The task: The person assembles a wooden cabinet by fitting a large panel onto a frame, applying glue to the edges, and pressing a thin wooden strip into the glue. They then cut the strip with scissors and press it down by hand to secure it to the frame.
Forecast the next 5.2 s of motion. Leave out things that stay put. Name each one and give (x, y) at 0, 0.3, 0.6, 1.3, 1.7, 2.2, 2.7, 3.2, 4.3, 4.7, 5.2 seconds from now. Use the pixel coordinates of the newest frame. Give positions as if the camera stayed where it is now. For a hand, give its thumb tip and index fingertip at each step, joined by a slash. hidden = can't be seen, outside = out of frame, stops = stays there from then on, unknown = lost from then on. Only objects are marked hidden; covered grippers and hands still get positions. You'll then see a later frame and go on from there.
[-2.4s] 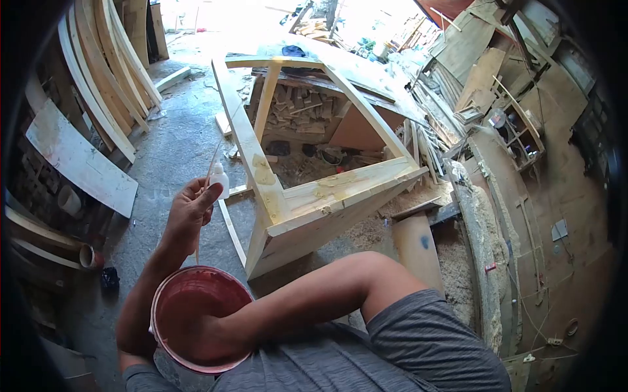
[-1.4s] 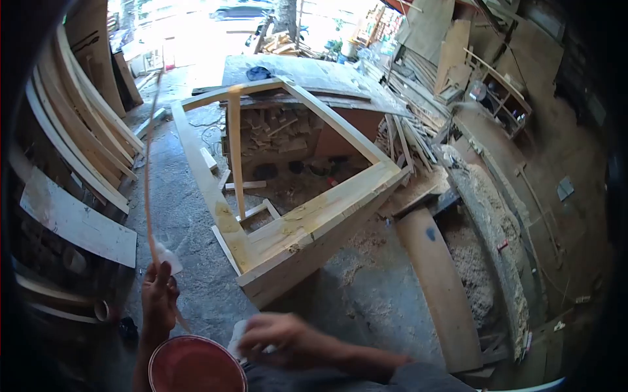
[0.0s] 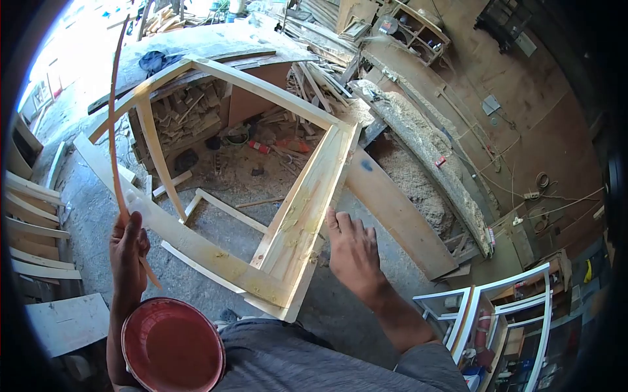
red plastic bucket: (174, 347) (185, 338) (196, 338) (213, 346) (228, 350) (237, 353) (246, 357) (251, 359) (243, 369) (251, 368) (249, 360)
thin wooden strip: (114, 157) (151, 136) (139, 127) (123, 127) (119, 136) (108, 137) (111, 136) (120, 150) (147, 178) (226, 146) (180, 146)
small white glue bottle: hidden (162, 199) (163, 198) (152, 208) (159, 212) (156, 226) (163, 228) (167, 228) (175, 238) (223, 246) (273, 216)
left hand: (134, 215)/(137, 213) (156, 205)/(158, 207) (159, 205)/(161, 205) (154, 215)/(157, 220) (159, 218)/(164, 225) (153, 227)/(161, 234) (160, 230)/(166, 238) (167, 231)/(172, 237) (173, 244)/(172, 244) (219, 255)/(214, 260) (202, 239)/(210, 245)
right hand: (337, 235)/(335, 208) (340, 230)/(338, 205) (346, 222)/(339, 200) (352, 225)/(338, 203) (352, 214)/(342, 192) (349, 228)/(337, 207) (350, 212)/(339, 191) (350, 214)/(342, 193) (361, 198)/(352, 184) (312, 232)/(314, 210) (287, 229)/(288, 222)

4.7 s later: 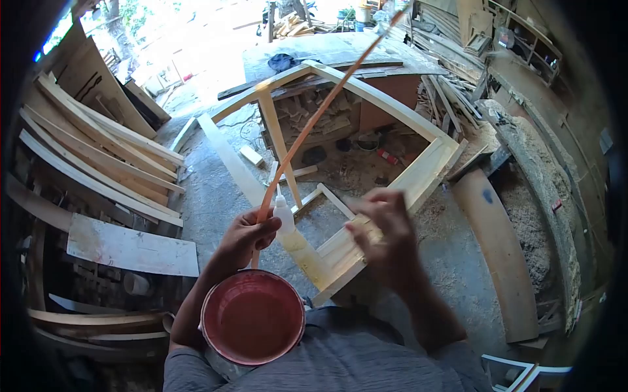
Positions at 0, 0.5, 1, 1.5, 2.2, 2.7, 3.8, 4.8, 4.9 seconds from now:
red plastic bucket: (252, 318) (256, 312) (257, 307) stops
thin wooden strip: (302, 137) (266, 132) (253, 143) (254, 147) (254, 145) stops
small white glue bottle: (283, 216) (327, 202) (440, 223) (433, 219) (435, 222) (438, 225) (429, 230) stops
left hand: (274, 220)/(272, 224) (266, 204)/(276, 213) (264, 197)/(273, 210) stops
right hand: (356, 225)/(361, 204) (334, 216)/(342, 212) (440, 224)/(441, 223) (433, 220)/(435, 219) (434, 223)/(436, 222) (437, 225)/(439, 226) (429, 231)/(432, 229) stops

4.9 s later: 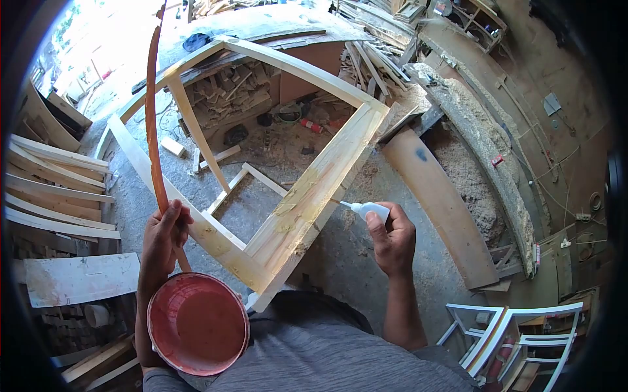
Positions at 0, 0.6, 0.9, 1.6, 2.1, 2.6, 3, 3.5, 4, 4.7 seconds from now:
red plastic bucket: (198, 324) (200, 328) (214, 345) outside outside outside outside (409, 350) (478, 279) (505, 199)
thin wooden strip: (152, 139) (149, 141) (126, 140) (124, 272) (116, 355) outside (376, 371) (429, 307) (495, 258) (508, 180)
small white glue bottle: (371, 212) (376, 211) (379, 219) (365, 291) (317, 391) outside outside (454, 382) (495, 284) hidden
left hand: (173, 201)/(185, 211) (170, 207)/(182, 218) (168, 245)/(173, 257) (164, 372)/(171, 376) outside outside outside (388, 356)/(381, 354) (469, 280)/(461, 278) (498, 199)/(493, 198)
right hand: (369, 213)/(372, 210) (376, 214)/(376, 210) (381, 226)/(378, 217) (365, 300)/(363, 291) outside/(317, 389) outside outside (451, 384)/(453, 380) (494, 288)/(495, 284) (482, 197)/(478, 194)

